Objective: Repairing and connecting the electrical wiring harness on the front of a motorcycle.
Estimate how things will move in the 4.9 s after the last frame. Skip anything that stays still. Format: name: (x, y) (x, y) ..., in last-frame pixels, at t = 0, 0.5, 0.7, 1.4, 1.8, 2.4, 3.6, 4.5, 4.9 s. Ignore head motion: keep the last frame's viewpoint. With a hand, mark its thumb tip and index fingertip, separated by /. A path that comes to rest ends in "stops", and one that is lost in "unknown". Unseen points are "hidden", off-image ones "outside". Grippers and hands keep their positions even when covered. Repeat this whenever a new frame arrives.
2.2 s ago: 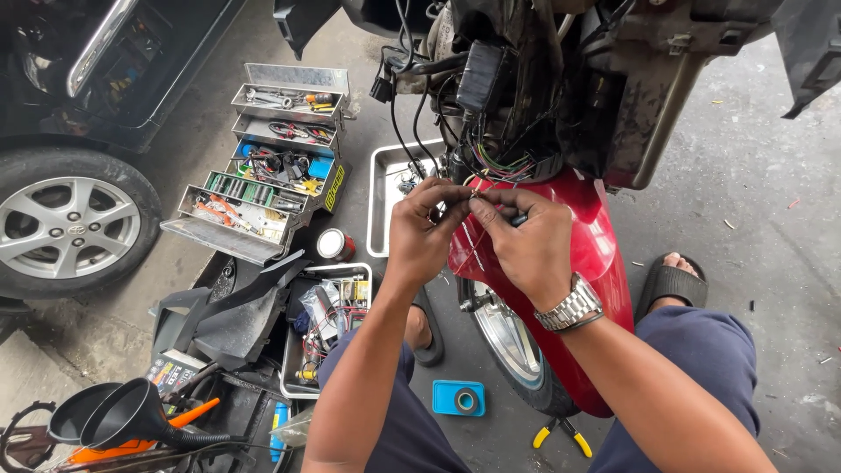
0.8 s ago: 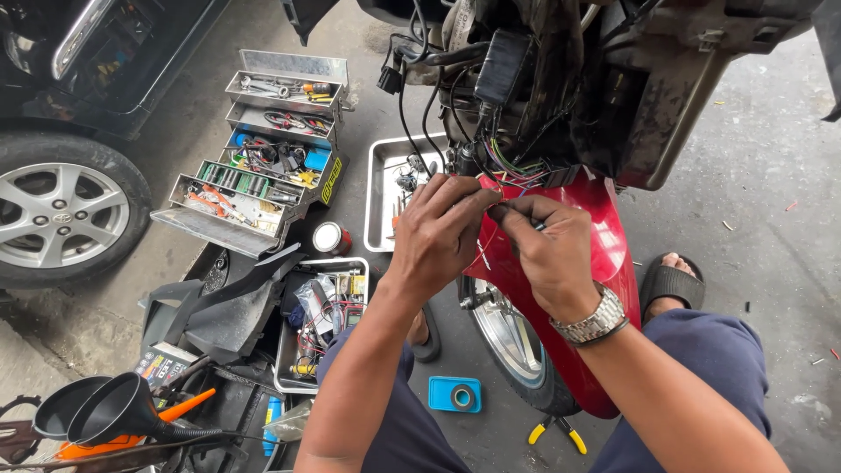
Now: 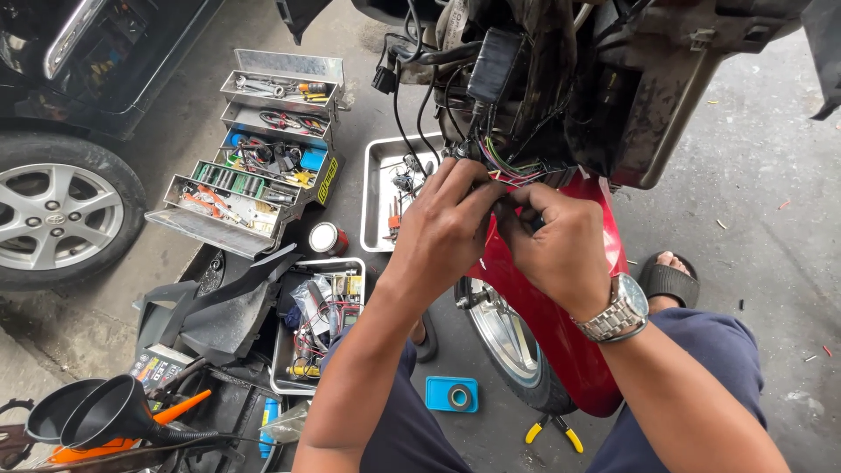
thin red and black harness wires: (503, 192) (500, 186) (496, 189) (474, 193) (473, 185) (469, 174) (503, 196) (496, 204) (507, 200)
small black electrical tape roll: (531, 222) (535, 228) (521, 228) (505, 221) hidden hidden hidden hidden hidden
left hand: (486, 194)/(504, 191) (483, 191)/(496, 188) (480, 193)/(491, 187) (465, 182)/(462, 183) (463, 172)/(467, 186) (456, 163)/(461, 177) (483, 188)/(497, 179) (482, 190)/(480, 205) (490, 202)/(505, 182)
right hand: (505, 209)/(505, 209) (514, 213)/(505, 201) (494, 223)/(498, 206) (482, 201)/(478, 201) (482, 195)/(472, 174) (482, 182)/(476, 173) (509, 180)/(494, 176) (510, 194)/(503, 194) (516, 185)/(506, 182)

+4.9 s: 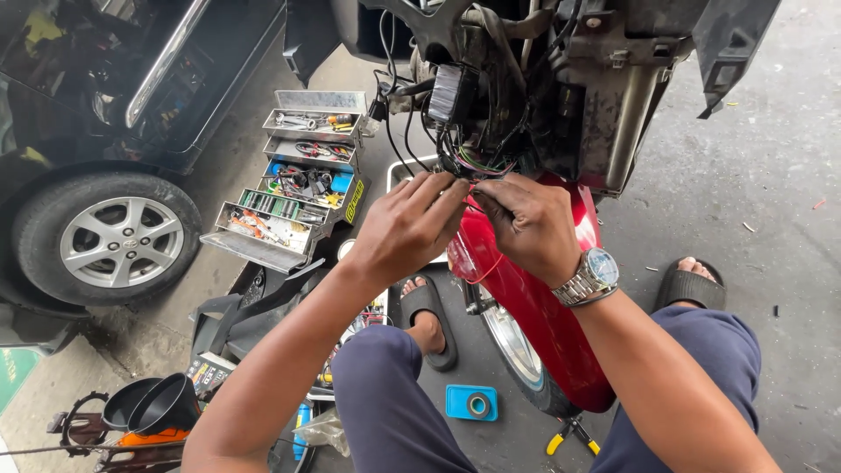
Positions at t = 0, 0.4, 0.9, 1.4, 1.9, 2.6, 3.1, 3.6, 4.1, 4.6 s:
thin red and black harness wires: (470, 201) (475, 199) (479, 204) (470, 202) (475, 204) (471, 201) (470, 197) (478, 200) (501, 204) (508, 203)
left hand: (457, 204)/(467, 185) (458, 201)/(473, 182) (464, 193)/(471, 185) (459, 194)/(462, 203) (454, 202)/(466, 192) (452, 198)/(458, 183) (455, 189)/(456, 205) (462, 195)/(465, 190) (485, 196)/(498, 141) (501, 187)/(500, 168)
right hand: (476, 188)/(469, 186) (478, 184)/(475, 186) (479, 189)/(474, 189) (473, 195)/(466, 193) (476, 189)/(473, 190) (478, 187)/(473, 188) (478, 190)/(472, 191) (481, 190)/(479, 189) (516, 195)/(506, 202) (526, 194)/(512, 208)

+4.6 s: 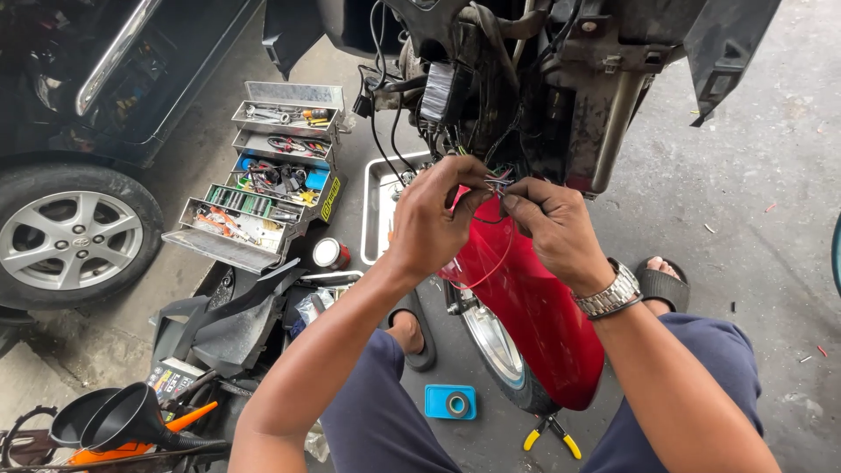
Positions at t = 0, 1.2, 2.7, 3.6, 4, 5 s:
thin red and black harness wires: (495, 208) (497, 205) (454, 213) stops
small black electrical tape roll: hidden (564, 220) (512, 247) (504, 258) (502, 247) (499, 254)
left hand: (488, 191)/(488, 172) (482, 197)/(492, 180) (488, 254)/(491, 263) (480, 281)/(495, 273) (490, 269)/(491, 262) (482, 262)/(485, 271)
right hand: (512, 199)/(498, 212) (562, 200)/(526, 184) (534, 252)/(527, 234) (515, 268)/(508, 238) (513, 260)/(511, 230) (513, 260)/(519, 247)

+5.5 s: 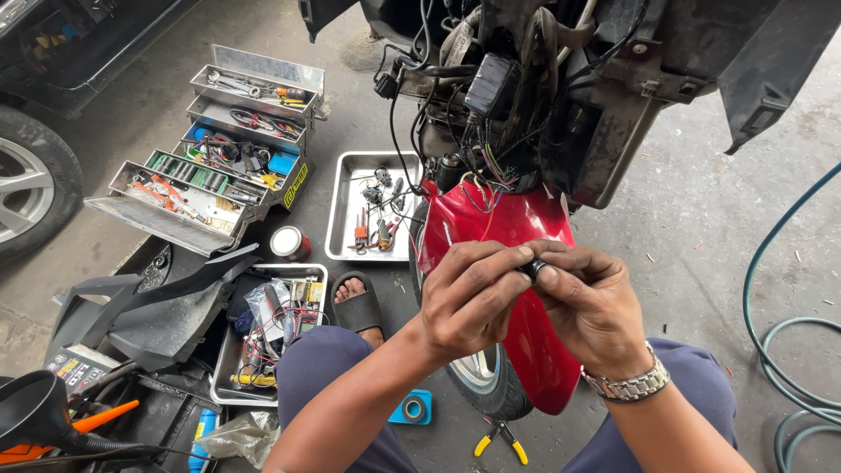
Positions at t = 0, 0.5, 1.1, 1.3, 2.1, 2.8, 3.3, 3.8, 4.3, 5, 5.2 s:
thin red and black harness wires: (490, 205) (490, 205) (490, 205) (490, 205) (490, 205) (490, 205) (490, 205) (490, 205) (478, 201) (504, 194) (501, 197)
small black electrical tape roll: (532, 268) (533, 261) (520, 268) (525, 267) (536, 259) (543, 257) (533, 248) (450, 238) (471, 219) (498, 196) (495, 201)
left hand: (521, 276)/(530, 282) (522, 269)/(525, 270) (504, 270)/(513, 273) (510, 274)/(519, 273) (527, 270)/(528, 258) (534, 266)/(536, 258) (535, 270)/(520, 241) (445, 239)/(450, 241) (469, 206)/(463, 204) (495, 192)/(497, 187) (490, 193)/(494, 193)
right hand: (545, 274)/(546, 262) (543, 268)/(545, 259) (525, 276)/(528, 268) (530, 273)/(532, 266) (550, 264)/(551, 258) (560, 258)/(560, 255) (551, 245)/(551, 246) (494, 229)/(500, 219) (482, 205)/(487, 201) (508, 194)/(512, 185) (510, 192)/(503, 188)

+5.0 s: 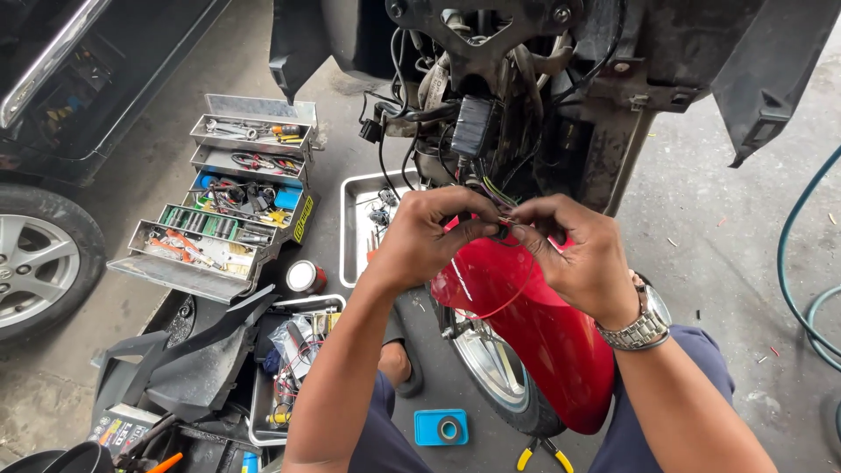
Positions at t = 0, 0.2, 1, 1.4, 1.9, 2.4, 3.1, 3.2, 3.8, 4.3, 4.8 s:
thin red and black harness wires: (506, 233) (504, 237) (520, 246) (523, 247) (527, 244) (523, 239) (526, 245) stops
left hand: (497, 227)/(499, 222) (493, 228)/(497, 229) (508, 241)/(513, 239) (513, 237)/(516, 237) (513, 231)/(515, 222) (515, 240)/(522, 214) (520, 248)/(524, 224) (520, 250)/(525, 227) (507, 231)/(514, 215) (515, 250)/(522, 226) (511, 234)/(518, 214)
right hand: (511, 226)/(514, 216) (513, 224)/(505, 223) (526, 232)/(519, 231) (527, 236)/(526, 235) stops

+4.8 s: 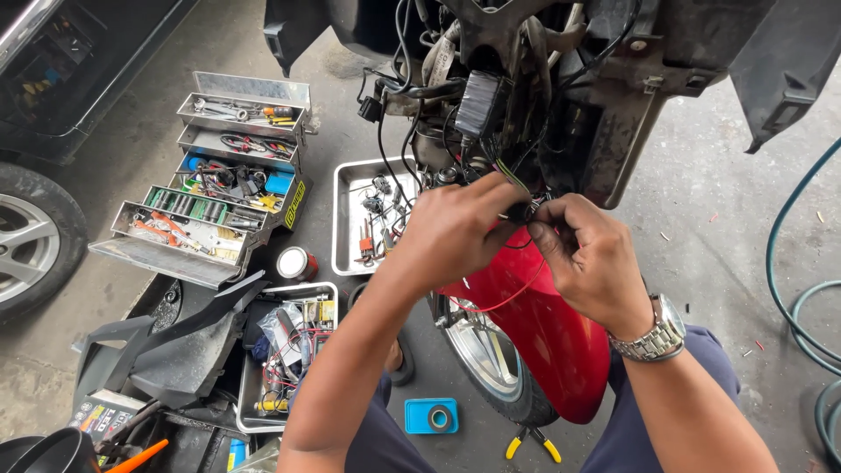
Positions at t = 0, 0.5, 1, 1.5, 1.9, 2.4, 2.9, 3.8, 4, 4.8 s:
left hand: (514, 219)/(522, 198) (519, 234)/(531, 207) (522, 228)/(529, 202) (513, 213)/(528, 201) (531, 232)/(537, 209) (520, 235)/(528, 204) (522, 234)/(524, 207) (506, 218)/(525, 201) (516, 227)/(525, 204) (517, 222)/(527, 201)

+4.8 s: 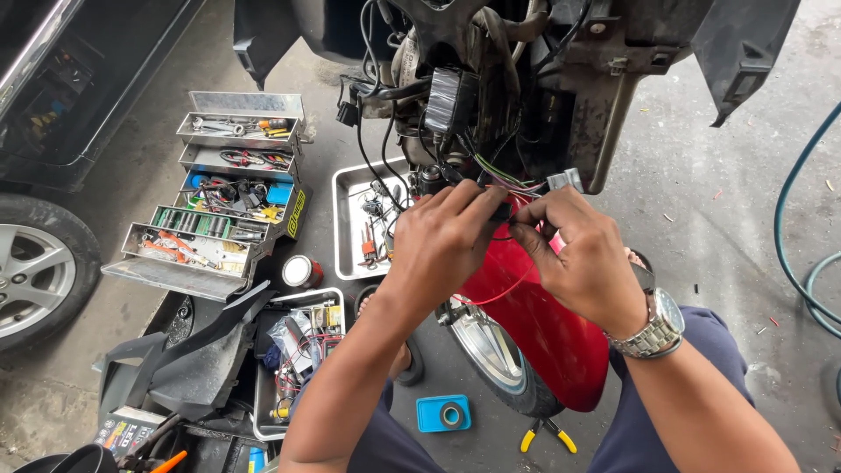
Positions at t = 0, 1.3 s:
left hand: (495, 216)/(502, 194) (503, 237)/(512, 227)

